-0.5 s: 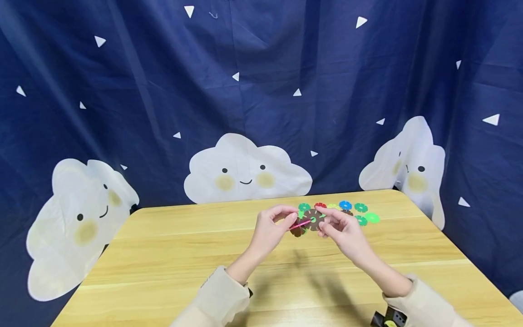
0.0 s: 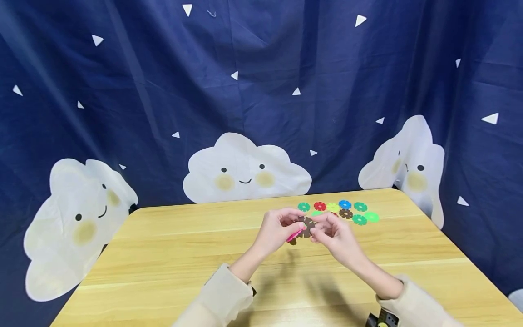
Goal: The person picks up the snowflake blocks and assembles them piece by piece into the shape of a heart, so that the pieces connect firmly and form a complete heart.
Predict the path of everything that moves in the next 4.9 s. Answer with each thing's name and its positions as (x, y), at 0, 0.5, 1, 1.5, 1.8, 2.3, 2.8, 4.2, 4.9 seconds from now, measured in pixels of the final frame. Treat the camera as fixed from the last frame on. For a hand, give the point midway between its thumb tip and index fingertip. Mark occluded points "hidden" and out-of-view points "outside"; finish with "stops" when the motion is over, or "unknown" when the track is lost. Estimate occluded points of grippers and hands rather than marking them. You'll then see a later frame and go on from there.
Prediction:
chain of joined snowflake blocks: (297, 233) (294, 234) (287, 231) (287, 233) (289, 234) (288, 234) (288, 235) (289, 247) (288, 249)
brown snowflake block: (306, 227) (303, 228) (294, 227) (294, 229) (297, 231) (296, 229) (296, 230) (300, 241) (291, 233)
dark green snowflake block: (360, 219) (360, 219) (360, 219) (354, 233) (358, 238) (359, 243) (333, 226) (304, 237) (303, 226)
left hand: (304, 221) (302, 223) (292, 222) (293, 223) (296, 225) (295, 223) (295, 224) (296, 230) (300, 217)
right hand: (309, 227) (306, 231) (344, 225) (353, 235) (359, 240) (362, 246) (336, 226) (312, 235) (309, 229)

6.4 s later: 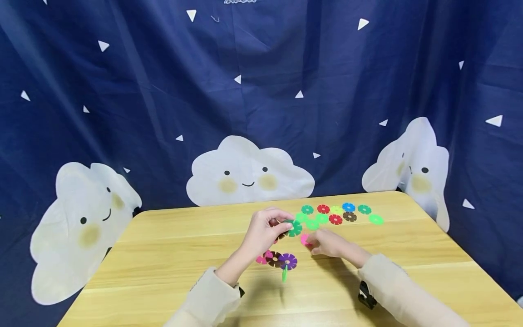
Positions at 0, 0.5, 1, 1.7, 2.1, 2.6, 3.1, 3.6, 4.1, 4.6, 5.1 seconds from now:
chain of joined snowflake blocks: (277, 255) (278, 257) (276, 256) (280, 250) (281, 248) (283, 251) (289, 249) (287, 246) (287, 240) (282, 246) (276, 248)
dark green snowflake block: (294, 228) (297, 229) (294, 228) (295, 227) (294, 223) (295, 224) (301, 222) (296, 222) (296, 228) (290, 238) (284, 239)
pink snowflake block: (307, 240) (314, 244) (320, 235) (312, 227) (307, 218) (308, 220) (312, 217) (309, 218) (309, 218) (305, 228) (297, 228)
left hand: (292, 223) (295, 225) (293, 223) (297, 225) (293, 220) (296, 220) (301, 219) (297, 220) (300, 215) (303, 221) (297, 224)
right hand: (308, 251) (313, 252) (313, 233) (305, 219) (304, 213) (304, 218) (309, 214) (305, 217) (312, 226) (306, 234) (311, 229)

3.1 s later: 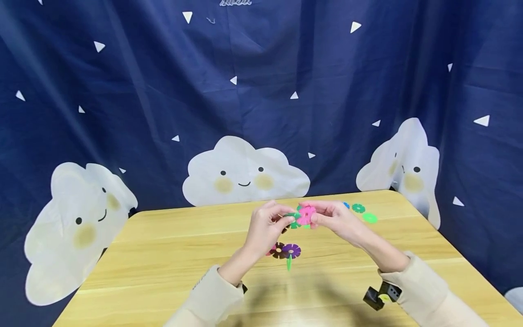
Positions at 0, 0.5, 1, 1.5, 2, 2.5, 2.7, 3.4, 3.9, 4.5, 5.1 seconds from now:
chain of joined snowflake blocks: (284, 246) (281, 243) (282, 237) (277, 244) (271, 245) (266, 245) (266, 246) (269, 248) (266, 249) (264, 251) (270, 251)
dark green snowflake block: (295, 220) (290, 219) (291, 225) (285, 235) (279, 237) (274, 238) (273, 238) (277, 239) (273, 238) (270, 233) (275, 236)
pink snowflake block: (306, 214) (303, 216) (303, 216) (299, 226) (292, 226) (286, 227) (286, 228) (290, 229) (286, 228) (282, 223) (289, 230)
light green snowflake block: (306, 222) (306, 222) (306, 222) (306, 222) (306, 222) (306, 222) (310, 231) (309, 243) (307, 245) (298, 210) (294, 215)
left hand: (295, 217) (291, 218) (294, 213) (297, 219) (291, 222) (285, 223) (286, 223) (289, 225) (287, 223) (283, 217) (289, 221)
right hand: (303, 212) (299, 215) (307, 224) (300, 231) (305, 227) (308, 233) (309, 238) (314, 246) (307, 249) (301, 205) (298, 216)

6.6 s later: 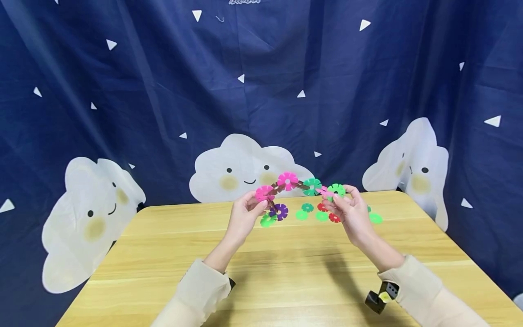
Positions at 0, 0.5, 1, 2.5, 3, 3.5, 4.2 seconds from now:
chain of joined snowflake blocks: (288, 187) (290, 187) (283, 205) (263, 251) (256, 257) stops
brown snowflake block: (300, 184) (302, 184) (289, 203) hidden hidden hidden hidden
dark green snowflake block: (312, 186) (314, 187) (301, 203) hidden hidden hidden hidden
pink snowflake block: (324, 193) (327, 193) (316, 203) (285, 218) (279, 218) stops
light green snowflake block: (336, 191) (339, 192) (329, 199) (293, 210) (286, 212) (289, 212) (289, 215)
red snowflake block: (334, 217) (334, 217) (334, 217) (334, 217) (334, 217) (333, 227) (344, 241)
left hand: (266, 199) (264, 198) (262, 191) (292, 208) (284, 210) (287, 211) (286, 214)
right hand: (336, 192) (335, 193) (325, 200) (315, 215) (330, 230) (329, 236) (337, 236)

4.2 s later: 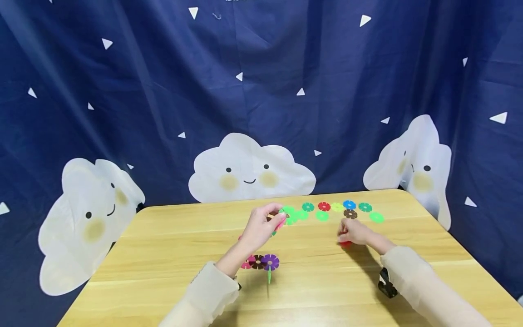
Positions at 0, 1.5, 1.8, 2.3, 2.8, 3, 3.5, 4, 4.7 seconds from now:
chain of joined snowflake blocks: (257, 259) (271, 247) (279, 245) (278, 248) (287, 208) (288, 190) (287, 179) (287, 175) (296, 171)
brown snowflake block: hidden hidden hidden hidden (278, 207) (289, 188) (290, 177) (294, 179) (304, 177)
dark green snowflake block: hidden hidden hidden hidden (290, 206) (300, 188) (302, 181) (304, 186) (310, 188)
pink snowflake block: (281, 222) (285, 226) (289, 226) (292, 224) (304, 205) (315, 190) (316, 187) (314, 195) (318, 199)
light green snowflake block: (288, 216) (294, 216) (297, 215) (299, 213) (317, 201) (330, 190) (330, 189) (325, 199) (324, 207)
red snowflake block: (345, 243) (308, 209) (309, 208) (312, 209) (332, 204) (343, 194) (342, 197) (332, 209) (330, 216)
left hand: (285, 215) (292, 216) (296, 216) (300, 214) (275, 197) (261, 193) (255, 195) (256, 198) (256, 191)
right hand: (338, 236) (306, 205) (307, 205) (310, 207) (331, 200) (343, 191) (343, 193) (330, 205) (327, 219)

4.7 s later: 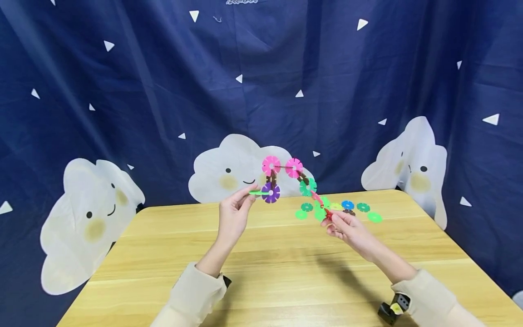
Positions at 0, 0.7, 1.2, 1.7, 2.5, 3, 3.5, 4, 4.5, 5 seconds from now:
chain of joined snowflake blocks: (295, 171) (287, 211) (286, 234) (276, 255) (285, 254) (281, 254) (282, 253) (282, 252) (290, 250) (292, 254)
brown snowflake block: (302, 177) (281, 211) (282, 237) (281, 264) (284, 259) (275, 254) (275, 253) (273, 253) (283, 261) (284, 268)
dark green snowflake block: (308, 187) (291, 213) (293, 235) (291, 264) (293, 260) (283, 254) (283, 254) (282, 253) hidden hidden
pink snowflake block: (316, 198) (303, 216) (305, 235) (302, 268) (298, 270) (287, 264) (287, 264) (286, 262) hidden hidden
light green snowflake block: (322, 206) (315, 219) (317, 234) (312, 266) (308, 270) (295, 265) (296, 265) (295, 263) hidden hidden
red snowflake block: (328, 214) (325, 223) (327, 234) (321, 273) (312, 280) (298, 275) (299, 275) (298, 272) (302, 256) (284, 256)
left hand: (255, 191) (263, 194) (276, 212) (285, 216) (302, 227) (300, 228) (308, 223) (308, 223) (301, 224) (307, 227)
right hand: (325, 218) (325, 224) (326, 234) (318, 242) (306, 240) stops

